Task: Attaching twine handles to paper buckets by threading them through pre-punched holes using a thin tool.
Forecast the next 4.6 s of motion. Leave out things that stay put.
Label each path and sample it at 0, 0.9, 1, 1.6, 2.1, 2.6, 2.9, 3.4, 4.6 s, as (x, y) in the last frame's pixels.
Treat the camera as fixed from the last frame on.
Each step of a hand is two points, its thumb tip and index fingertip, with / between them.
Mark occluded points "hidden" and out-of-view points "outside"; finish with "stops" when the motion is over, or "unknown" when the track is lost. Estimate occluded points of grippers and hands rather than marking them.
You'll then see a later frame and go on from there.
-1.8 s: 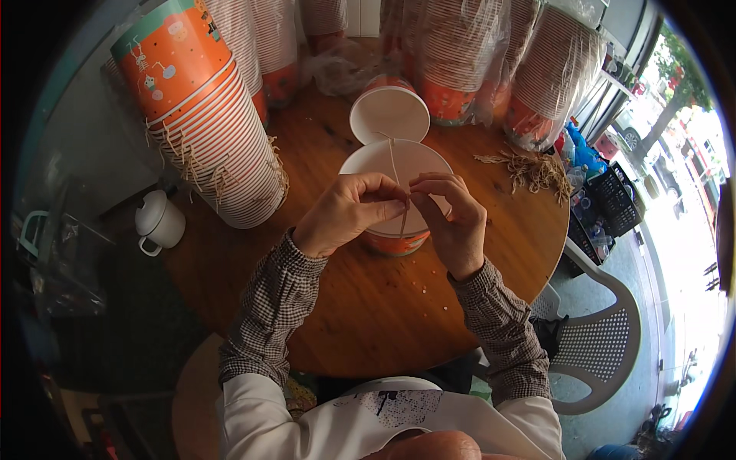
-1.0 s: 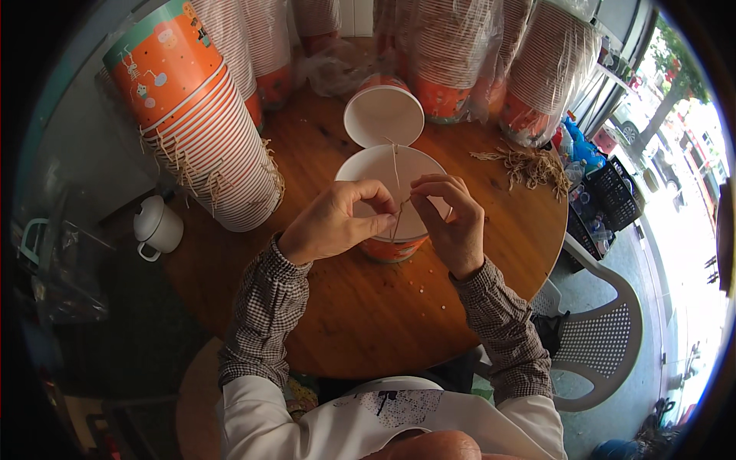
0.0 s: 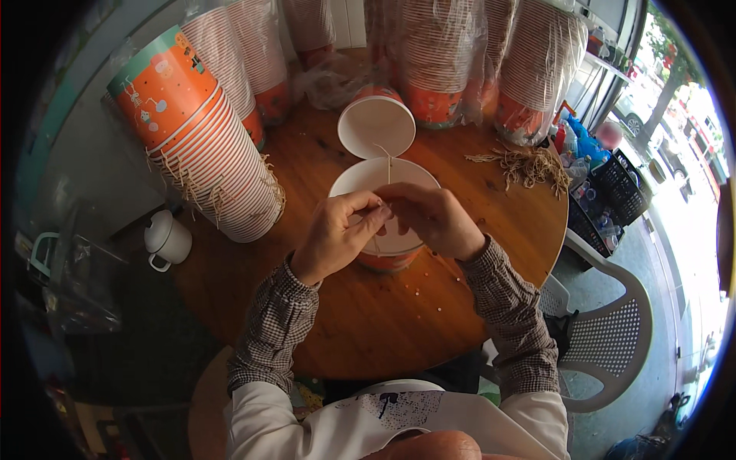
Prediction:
orange paper bucket: (385, 214) (392, 219) (385, 217) (148, 29) (151, 85) (164, 94) (166, 87) stops
orange paper bucket: (376, 124) (376, 124) (376, 124) (376, 124) (376, 124) (376, 124) (376, 124) (377, 127) (361, 133)
piece of twine: (386, 198) (414, 220) (398, 231) (232, 172) (141, 143) hidden hidden hidden hidden
left hand: (392, 214)/(389, 217) (378, 262)/(379, 257) (365, 251)/(368, 246) (106, 96)/(111, 92) (123, 133)/(124, 141) (128, 78)/(119, 65) (228, 104)/(222, 77) (343, 142)/(335, 138) (329, 151)/(319, 142)
right hand: (397, 213)/(393, 205) (444, 190)/(447, 189) (444, 209)/(442, 207) (435, 252)/(425, 246) (431, 260)/(426, 254) (429, 260)/(424, 256) (429, 202)/(424, 196) (403, 143)/(414, 139) (398, 146)/(399, 122)

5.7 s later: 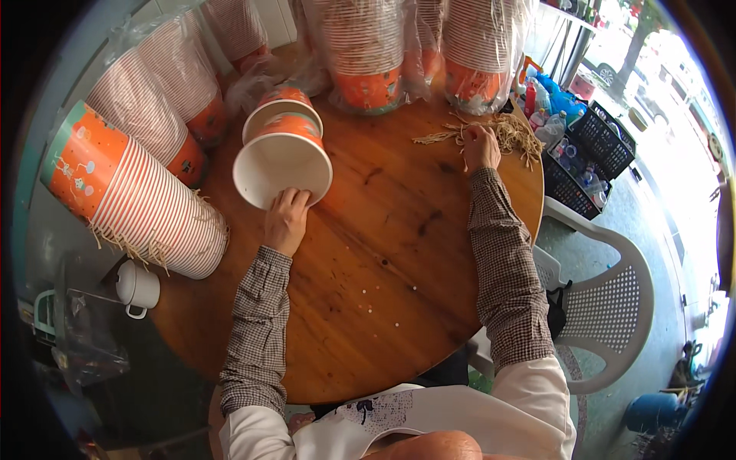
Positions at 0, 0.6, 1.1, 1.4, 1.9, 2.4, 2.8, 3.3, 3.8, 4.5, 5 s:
orange paper bucket: (284, 162) (277, 170) (255, 184) (255, 184) (255, 184) (255, 184) (294, 167) (278, 168) (291, 178) (307, 176) (304, 175)
bundle of twine pieces: (506, 136) (477, 146) (409, 180) (420, 175) (479, 136) (477, 142) stops
piece of twine: hidden hidden (350, 213) (361, 212) (385, 208) (393, 208) (386, 216) (397, 201) (392, 203) (361, 229) (362, 230)
left hand: (307, 201)/(307, 191) (318, 198)/(312, 192) (334, 196)/(348, 227) (347, 211)/(343, 221) (323, 232)/(323, 240) (316, 235)/(315, 234) (333, 205)/(328, 187) (331, 197)/(321, 186) (309, 224)/(305, 222) (319, 225)/(314, 220) (318, 230)/(314, 218)
right hand: (468, 126)/(470, 126) (405, 158)/(406, 158) (363, 212)/(365, 208) (374, 205)/(377, 198) (458, 149)/(452, 136) (328, 239)/(330, 229) (368, 183)/(364, 184) (339, 189)/(337, 187) (335, 207)/(335, 202) (315, 259)/(313, 254) (313, 261)/(313, 255)

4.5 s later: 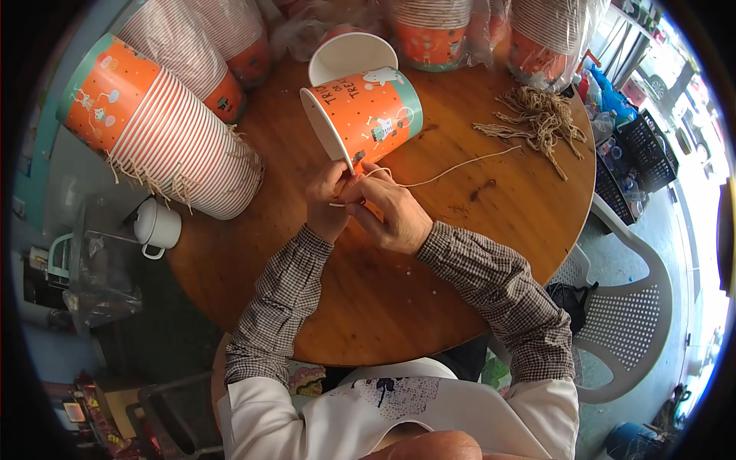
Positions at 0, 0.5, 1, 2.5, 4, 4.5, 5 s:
orange paper bucket: (362, 117) (358, 116) (366, 117) (371, 116) (317, 126) (317, 119) (327, 120)
piece of twine: (412, 185) (414, 186) (414, 184) (442, 173) (422, 164) (450, 163) (459, 162)
left hand: (363, 175)/(358, 169) (361, 180)/(359, 167) (363, 182)/(361, 167) (364, 171)/(356, 172) (378, 173)/(379, 168) (365, 156)/(368, 149) (380, 169)/(379, 164)
right hand: (356, 211)/(355, 205) (354, 213)/(356, 206) (354, 212)/(354, 206) (381, 171)/(383, 168) (373, 181)/(371, 162) (390, 169)/(392, 163) (393, 162)/(391, 154)

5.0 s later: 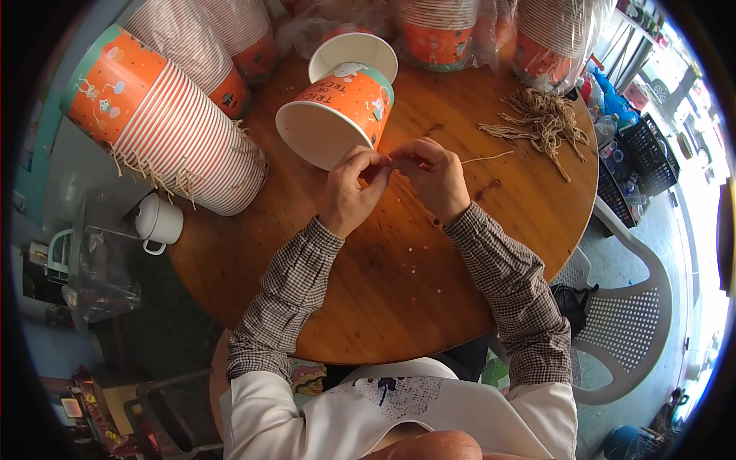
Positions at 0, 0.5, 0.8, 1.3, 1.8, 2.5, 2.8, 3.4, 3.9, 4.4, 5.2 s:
piece of twine: (465, 161) (386, 153) (389, 153) (391, 151) (399, 182) (397, 184) (396, 181) (385, 162) stops
left hand: (386, 167)/(385, 162) (374, 155)/(379, 155) (377, 156)/(376, 151) (373, 155)/(368, 154) (379, 159)/(387, 155) (383, 165)/(385, 152) (377, 160)/(381, 151) (379, 163)/(378, 158) (380, 162)/(379, 158) (370, 159)/(383, 161) (382, 166)/(387, 159)

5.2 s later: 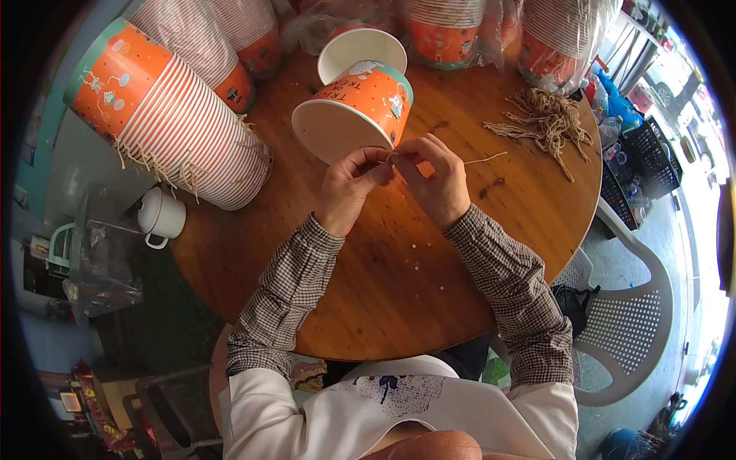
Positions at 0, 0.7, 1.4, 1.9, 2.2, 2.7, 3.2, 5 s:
orange paper bucket: (354, 110) (357, 111) (358, 112) (353, 110) (353, 112) (382, 111) (331, 123) (358, 110)
piece of twine: (391, 158) (395, 161) (393, 162) (396, 164) (395, 166) (388, 174) (357, 167) (420, 130)
left hand: (388, 162)/(393, 155) (387, 160)/(389, 159) (379, 171)/(378, 165) (393, 171)/(395, 159) (385, 162)/(390, 153) (370, 159)/(372, 150) (328, 137)/(337, 119) (417, 204)/(405, 178)
right hand: (400, 162)/(399, 151) (401, 154)/(399, 152) (413, 146)/(413, 148) (401, 161)/(405, 154) (405, 165)/(409, 147) (406, 180)/(401, 167) (382, 191)/(381, 182) (471, 116)/(454, 89)

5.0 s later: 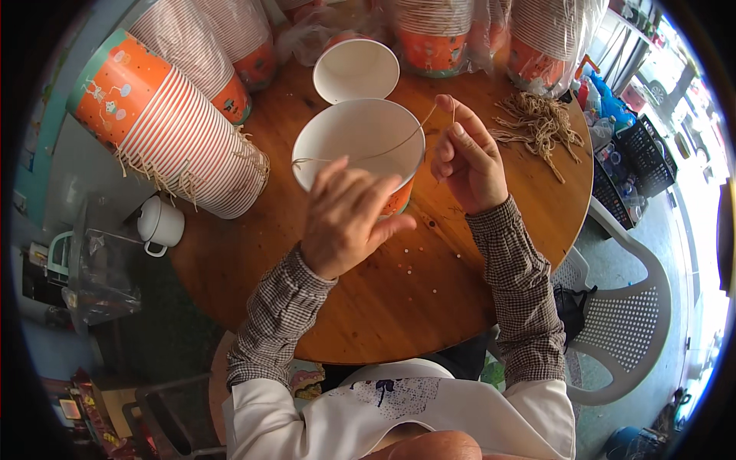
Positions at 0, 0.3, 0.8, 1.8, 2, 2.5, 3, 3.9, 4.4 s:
orange paper bucket: (360, 155) (360, 155) (360, 155) (360, 155) (360, 155) (360, 155) (360, 155) (330, 154) (333, 154)
piece of twine: (408, 138) (418, 105) (418, 109) (412, 112) (402, 120) (392, 127) (393, 124) (374, 131) (376, 131)
left hand: (406, 209)/(394, 185) (361, 178)/(365, 159) (393, 165)/(393, 189) (390, 163)/(388, 179) (389, 160)/(381, 170) (385, 162)/(377, 167) (383, 158)/(384, 149) (355, 183)/(364, 156) (360, 183)/(368, 156)
right hand: (457, 122)/(440, 96) (458, 127)/(432, 106) (451, 131)/(425, 111) (436, 134)/(415, 122) (431, 134)/(433, 127) (397, 169)/(401, 164) (409, 161)/(411, 159) (387, 177)/(387, 177) (389, 170)/(385, 173)

